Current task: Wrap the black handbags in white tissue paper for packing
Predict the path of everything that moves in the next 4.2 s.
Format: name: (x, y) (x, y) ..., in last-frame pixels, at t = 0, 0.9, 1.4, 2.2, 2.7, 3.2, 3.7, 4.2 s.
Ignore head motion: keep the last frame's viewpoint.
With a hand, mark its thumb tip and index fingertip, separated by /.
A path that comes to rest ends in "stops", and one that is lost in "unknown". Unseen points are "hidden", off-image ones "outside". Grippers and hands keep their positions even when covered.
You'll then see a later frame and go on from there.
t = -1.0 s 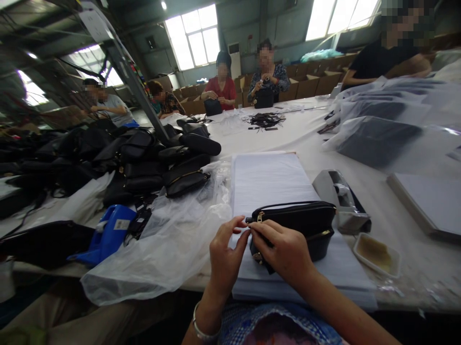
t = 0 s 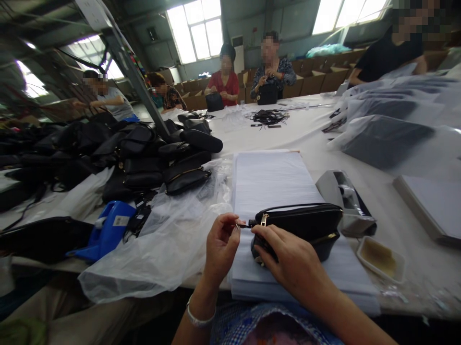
black handbag with gold zippers and round charm: (299, 230) (298, 236) (296, 239) (292, 241) (292, 241) (294, 240) (296, 239) (302, 241)
black hang tag with string: (275, 275) (284, 286) (271, 286) (245, 241) (247, 239) (231, 253) (237, 256) (268, 272)
left hand: (238, 227)/(236, 218) (232, 231)/(236, 228) (239, 239)/(235, 216) (235, 244)/(223, 220) (240, 241)/(227, 209) (235, 256)/(246, 228) (223, 257)/(224, 233) (251, 272)/(232, 235)
right hand: (260, 245)/(252, 231) (285, 268)/(266, 233) (284, 264)/(266, 262) (271, 252)/(251, 238) (271, 251)/(250, 239) unknown

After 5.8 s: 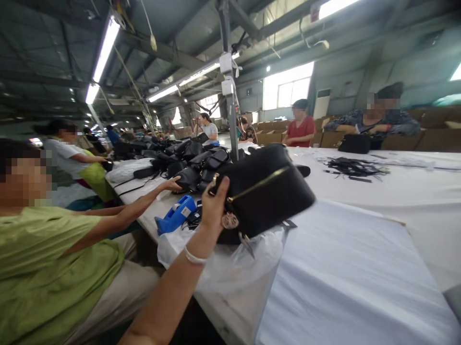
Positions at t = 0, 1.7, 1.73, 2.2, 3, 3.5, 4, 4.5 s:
black handbag with gold zippers and round charm: (265, 190) hidden hidden (220, 193) stops
black handbag with white-wrapped strap: hidden (260, 178) (268, 178) outside (390, 303) (371, 279) (413, 298) (377, 282)
black hang tag with string: (246, 244) hidden hidden (197, 220) (197, 220) (197, 220) hidden hidden
left hand: (228, 180)/(227, 178) (244, 181)/(239, 177) (250, 183)/(245, 179) outside/(399, 333) (289, 256)/(282, 239) (289, 264)/(286, 265) (368, 297)/(369, 275) (367, 289)/(365, 262)

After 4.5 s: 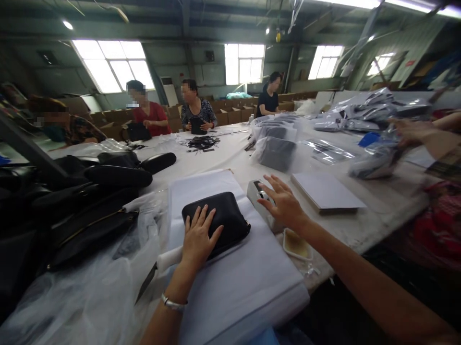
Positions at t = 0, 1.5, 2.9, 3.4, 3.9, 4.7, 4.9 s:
white tissue paper sheet: (227, 257) (227, 257) (202, 186) (207, 181) (209, 182) (209, 177) (215, 193)
left hand: (221, 226)/(215, 209) (216, 228)/(213, 209) (215, 226)/(213, 208) (198, 183)/(194, 171) (199, 175)/(198, 174) (171, 189)/(173, 188) (170, 216)/(179, 211)
right hand: (259, 201)/(257, 187) (221, 181)/(221, 179) (218, 166)/(221, 165) (219, 164)/(223, 165) unknown

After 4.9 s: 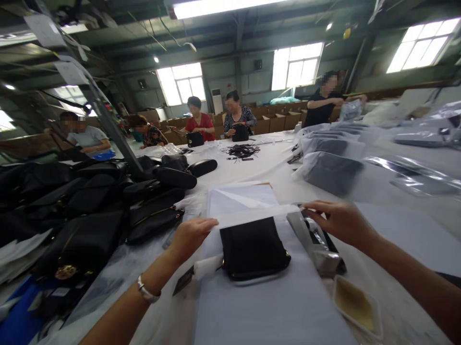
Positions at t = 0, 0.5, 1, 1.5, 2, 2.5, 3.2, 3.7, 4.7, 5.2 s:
white tissue paper sheet: (256, 215) (252, 232) (251, 235) (252, 255) (252, 256) (252, 257) (252, 253) (251, 252) (252, 246) (254, 244)
left hand: (211, 227)/(218, 223) (221, 255)/(225, 253) (258, 265)/(258, 244) (257, 273)/(258, 252) (258, 268)/(257, 246) (263, 275)/(259, 256) (254, 294)/(250, 289) (264, 295)/(256, 280) (243, 259)/(241, 258) (240, 248)/(233, 253)
right hand: (307, 210)/(301, 205) (266, 254)/(250, 239) (280, 281)/(267, 273) outside (294, 333)/(295, 343) (292, 323)/(290, 328) (275, 307)/(275, 290) (279, 299)/(279, 300) (267, 240)/(269, 240) (273, 243)/(272, 231)

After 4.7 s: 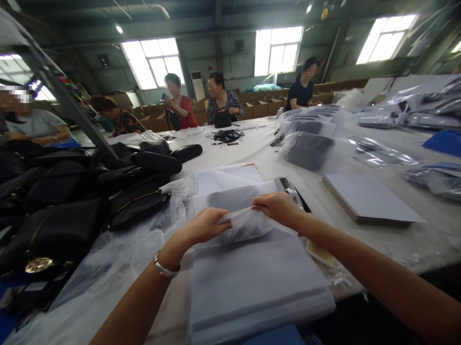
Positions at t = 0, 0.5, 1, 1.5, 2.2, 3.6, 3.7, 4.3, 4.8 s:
strip of clear tape: hidden hidden hidden hidden hidden hidden hidden (310, 223) (327, 219)
left hand: (233, 224)/(230, 225) (229, 216)/(223, 222) (229, 215)/(221, 221) (228, 214)/(218, 221) (229, 214)/(220, 221) (241, 221)/(245, 207) stops
right hand: (253, 207)/(255, 208) (259, 209)/(258, 200) (276, 195)/(272, 188) (280, 198)/(282, 184) (246, 208)/(244, 200) (306, 204)/(303, 207) (303, 205)/(299, 209) (317, 226)/(312, 227) (337, 222)/(326, 220)

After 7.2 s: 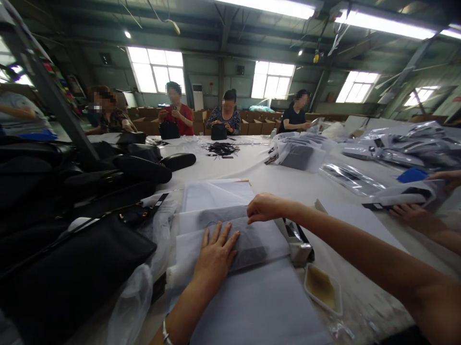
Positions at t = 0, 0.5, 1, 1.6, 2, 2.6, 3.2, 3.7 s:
strip of clear tape: hidden hidden hidden (308, 258) (314, 257) (290, 245) (211, 223) (219, 221)
right hand: (250, 223)/(252, 221) (251, 210)/(255, 205) (298, 235)/(297, 239) (318, 264)/(312, 263) (318, 256)/(318, 265) (300, 250)/(290, 249) (217, 228)/(221, 223) (234, 205)/(234, 203)

